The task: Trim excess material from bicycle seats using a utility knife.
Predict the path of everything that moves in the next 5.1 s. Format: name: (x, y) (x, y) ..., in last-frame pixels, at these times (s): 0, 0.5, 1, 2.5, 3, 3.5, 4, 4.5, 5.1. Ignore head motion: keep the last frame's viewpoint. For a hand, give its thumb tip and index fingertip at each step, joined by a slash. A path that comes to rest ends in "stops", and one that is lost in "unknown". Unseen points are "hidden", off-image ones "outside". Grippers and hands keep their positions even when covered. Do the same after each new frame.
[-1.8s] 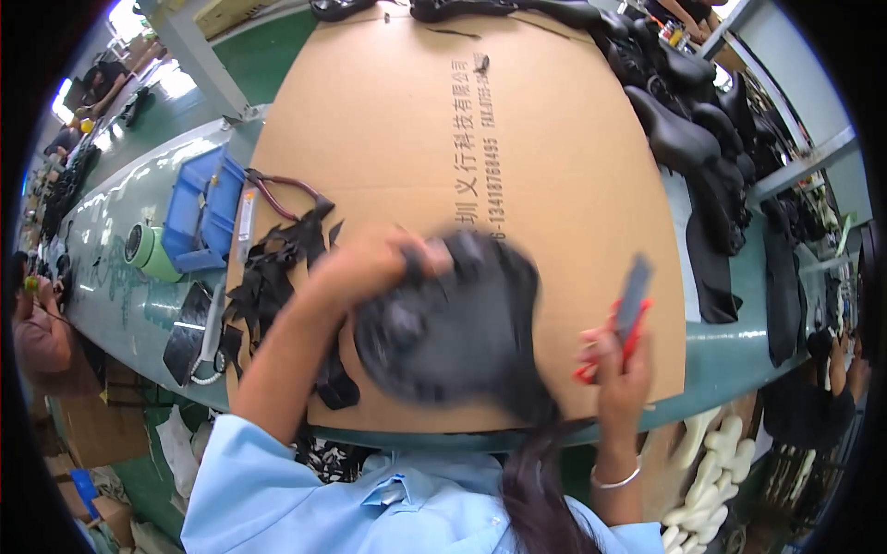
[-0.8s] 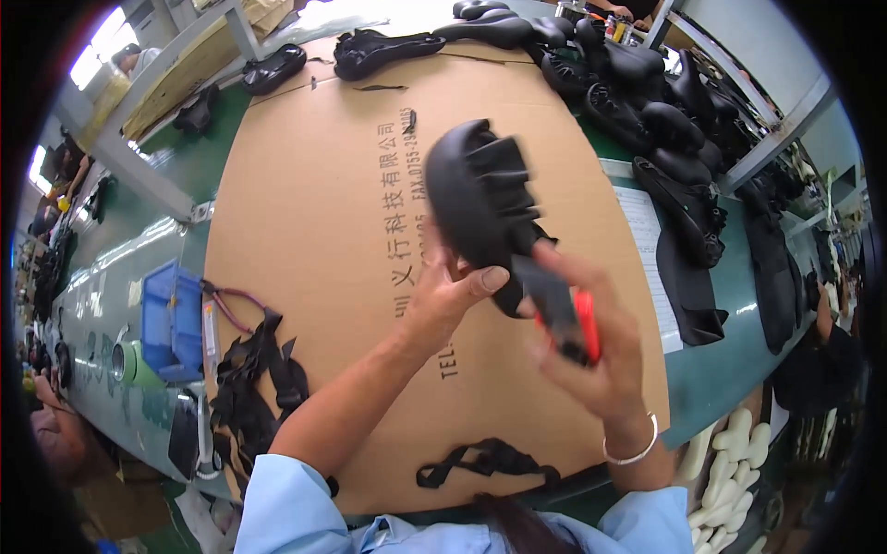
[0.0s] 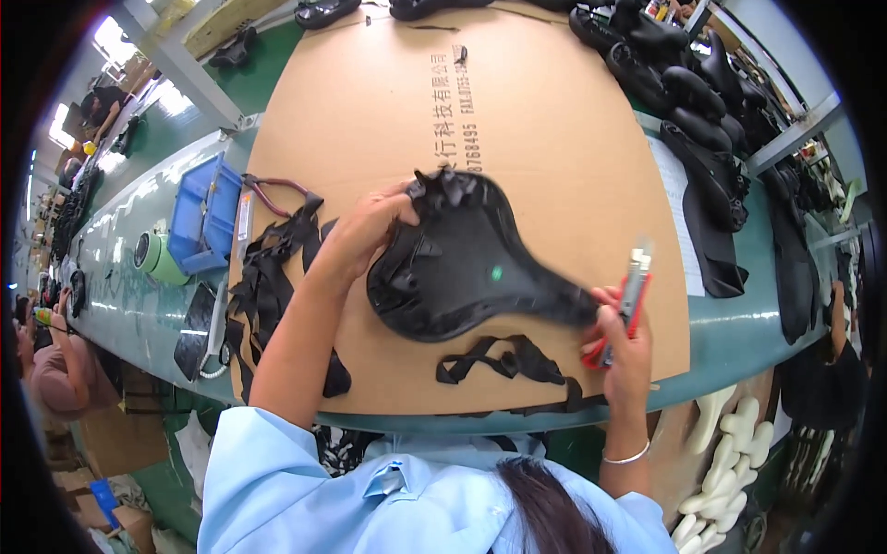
red utility knife: (624, 307) (576, 335) (529, 319) (572, 388) (544, 372) (552, 393) (499, 442) (548, 261) (555, 363)
black bicycle seat: (464, 266) (444, 271) (431, 269) (450, 290) (445, 282) (463, 300) (462, 314) (456, 318) (435, 330)
left hand: (412, 205)/(424, 186) (501, 287)/(479, 294) (486, 302)/(473, 308) (454, 338)/(461, 323) (467, 318)/(461, 311) (514, 318)/(508, 312) (518, 287)/(516, 282) (398, 265)/(393, 269) (501, 355)/(489, 367)
right hand: (607, 307)/(616, 285) (553, 363)/(570, 336) (542, 347)/(540, 292) (572, 410)/(586, 369) (567, 395)/(521, 361) (566, 394)/(577, 345) (519, 441)/(521, 382) (522, 302)/(535, 272) (578, 392)/(562, 344)

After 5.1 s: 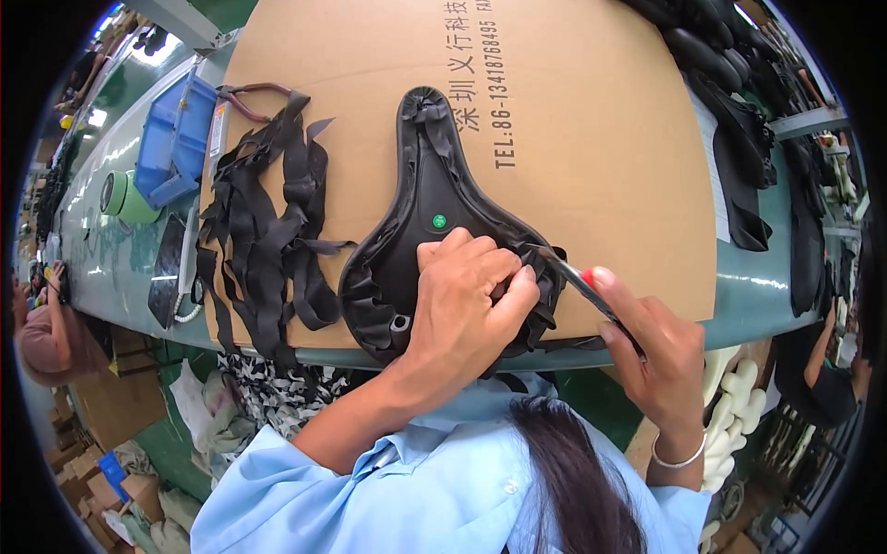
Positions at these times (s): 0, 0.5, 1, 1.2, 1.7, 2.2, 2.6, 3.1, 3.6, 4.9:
red utility knife: (589, 292) (569, 352) (557, 204) (556, 238) (554, 261) (531, 316) (589, 243) (584, 331) (594, 171) (646, 229)
black bicycle seat: (441, 247) (458, 254) (409, 213) (426, 213) (437, 208) (430, 195) (467, 296) (474, 316) (458, 275) outside
black strip of cover material: hidden hidden hidden (507, 105) (477, 201) (468, 128) (443, 160) (422, 125) (396, 45) (396, 45)
left hand: (524, 277)/(509, 292) (433, 214)/(453, 234) (506, 134)/(486, 140) (511, 36)/(512, 52) (482, 177)/(473, 155) (440, 62)/(442, 65) (429, 132)/(458, 174) outside/(262, 18) (460, 212)/(453, 167) outside
right hand: (611, 329)/(602, 269) (563, 384)/(581, 331) (564, 233)/(562, 167) (548, 277)/(572, 206) (561, 291)/(567, 228) (526, 344)/(556, 282) (607, 264)/(586, 207) (573, 381)/(595, 318) (563, 210)/(599, 160) (622, 229)/(629, 218)

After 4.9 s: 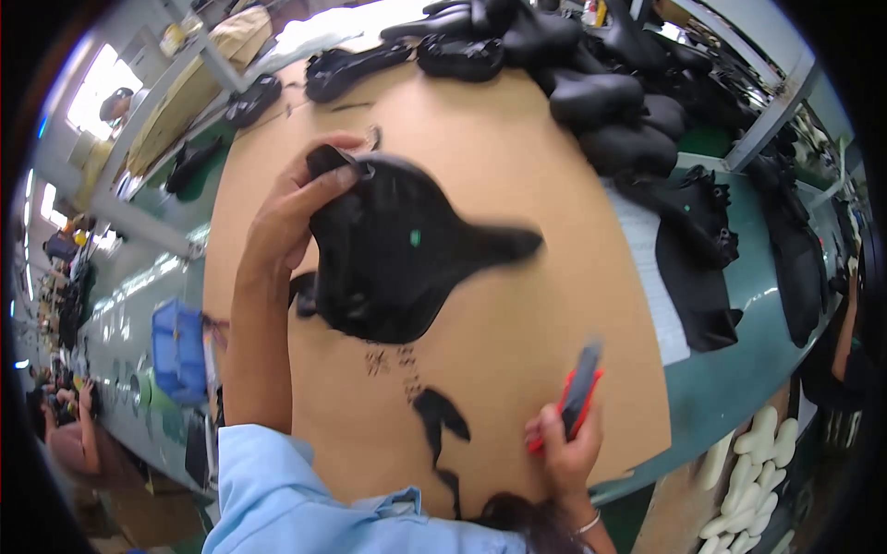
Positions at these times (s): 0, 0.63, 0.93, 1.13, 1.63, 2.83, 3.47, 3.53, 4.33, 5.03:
red utility knife: (572, 397) (525, 440) (481, 469) (457, 459) (500, 503) (529, 506) (456, 523) (438, 538) (486, 436) (468, 519)
black bicycle seat: (399, 247) (391, 403) (387, 411) (382, 410) (373, 421) (387, 414) (378, 451) (377, 461) (359, 446) (362, 460)
left hand: (358, 177)/(365, 146) (452, 420)/(420, 422) (429, 433)/(419, 437) (423, 438)/(412, 442) (411, 462)/(404, 458) (406, 452)/(402, 449) (450, 447)/(439, 444) (434, 440)/(423, 437) (438, 470)/(412, 463) (390, 472)/(389, 480)
right hand: (544, 409)/(556, 389) (499, 471)/(521, 443) (483, 484)/(496, 445) (475, 485)/(466, 445) (518, 526)/(501, 490) (559, 515)/(508, 497) (456, 535)/(465, 485) (444, 550)/(444, 502) (470, 466)/(484, 430) (483, 542)/(470, 510)

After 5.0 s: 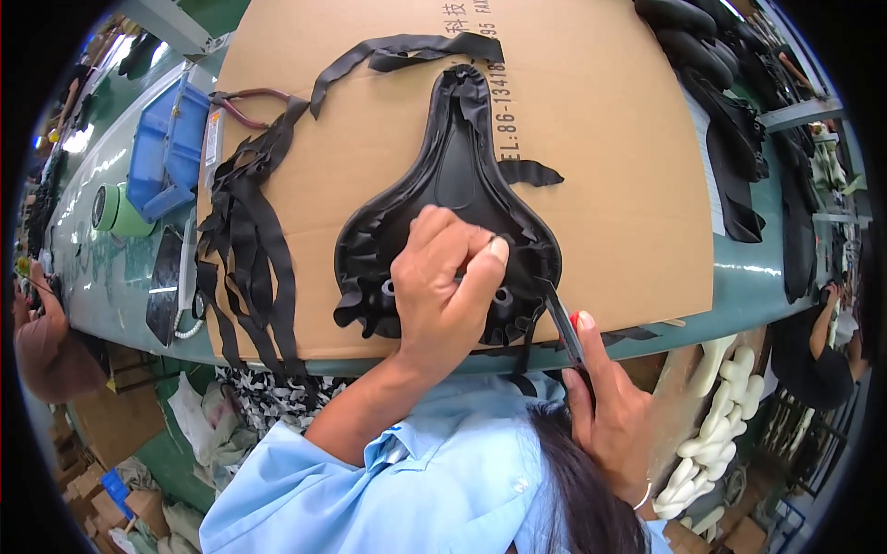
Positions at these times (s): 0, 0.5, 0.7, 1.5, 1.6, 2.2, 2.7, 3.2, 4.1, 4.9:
red utility knife: (568, 332) (571, 233) (594, 237) (580, 252) (581, 262) (560, 288) (569, 284) (620, 244) (584, 353) (665, 267)
black bicycle seat: (450, 235) (435, 225) (439, 203) (477, 175) (498, 178) (530, 160) (454, 194) (479, 262) (500, 314) outside
black strip of cover material: hidden hidden hidden (534, 149) (526, 138) (530, 119) (523, 160) (464, 179) (295, 23) (375, 114)
left hand: (492, 250)/(487, 265) (533, 273)/(517, 272) (507, 280)/(485, 280) (542, 73)/(545, 104) (538, 61)/(542, 90) (597, 11)/(594, 53) (516, 125)/(491, 128) (426, 135)/(418, 185) outside/(220, 44) outside
right hand: (572, 372)/(584, 310) (605, 263)/(583, 210) (605, 265)/(594, 207) (579, 288)/(589, 224) (584, 295)/(603, 230) (564, 318)/(581, 254) (567, 308)/(569, 253) (630, 270)/(615, 216) (581, 386)/(618, 329) (651, 265)/(660, 254)

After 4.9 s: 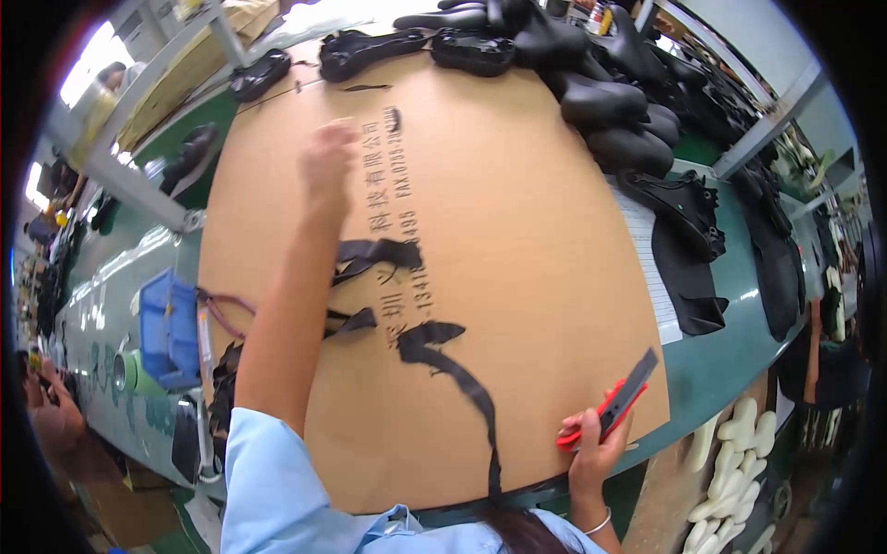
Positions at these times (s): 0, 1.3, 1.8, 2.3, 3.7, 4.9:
red utility knife: (613, 404) (551, 426) (503, 423) (524, 471) (604, 473) (489, 345)
black bicycle seat: hidden (435, 383) (416, 393) (415, 405) (426, 417) (422, 422)
left hand: (381, 136)/(379, 135) (433, 389)/(411, 389) (463, 415)/(450, 419) (468, 436)/(453, 437) (458, 450)/(449, 445) (373, 409)/(353, 402)
right hand: (596, 407)/(610, 391) (528, 447)/(547, 419) (515, 447)/(514, 406) (534, 493)/(526, 456) (601, 491)/(606, 457) (471, 384)/(484, 348)

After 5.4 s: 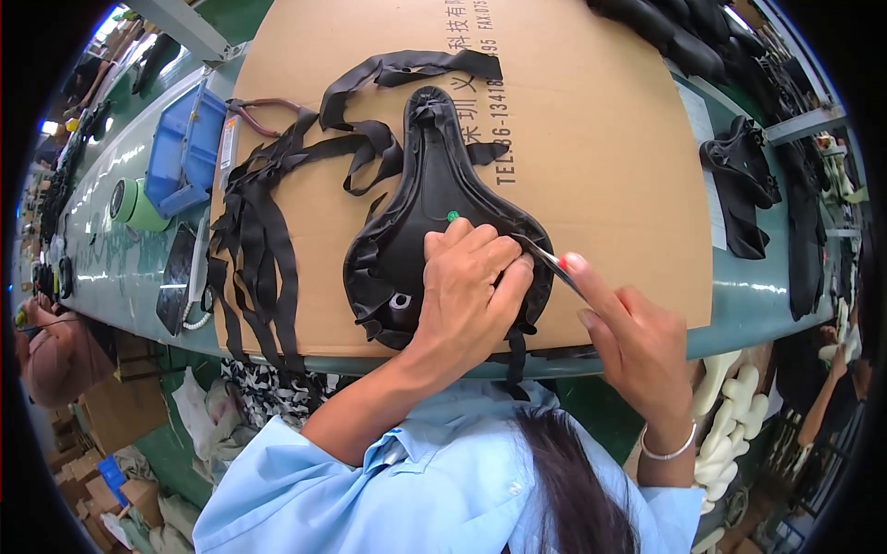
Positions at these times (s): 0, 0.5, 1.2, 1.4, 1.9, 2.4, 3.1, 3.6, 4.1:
red utility knife: (561, 273) (567, 321) (550, 268) (529, 302) (547, 270) (593, 248) (584, 349) (563, 235) (579, 217)
black bicycle seat: (443, 242) (441, 242) (432, 243) (440, 243) (423, 202) (453, 236) (475, 321) (449, 286) outside
black strip of cover material: hidden (511, 256) (521, 123) (466, 78) (493, 173) (450, 163) (395, 148) (346, 127) (346, 127)
left hand: (523, 263)/(510, 273) (461, 211)/(476, 227) (506, 28)/(528, 51) outside (479, 151)/(458, 153) (379, 119)/(403, 133) (189, 38)/(204, 73) (438, 249)/(423, 226) outside
right hand: (593, 318)/(578, 256) (573, 349)/(586, 294) (540, 283)/(565, 218) (530, 321)/(552, 256) (536, 291)/(535, 236) (598, 265)/(598, 207) (574, 380)/(592, 314) (554, 242)/(571, 221) (717, 173)/(752, 191)

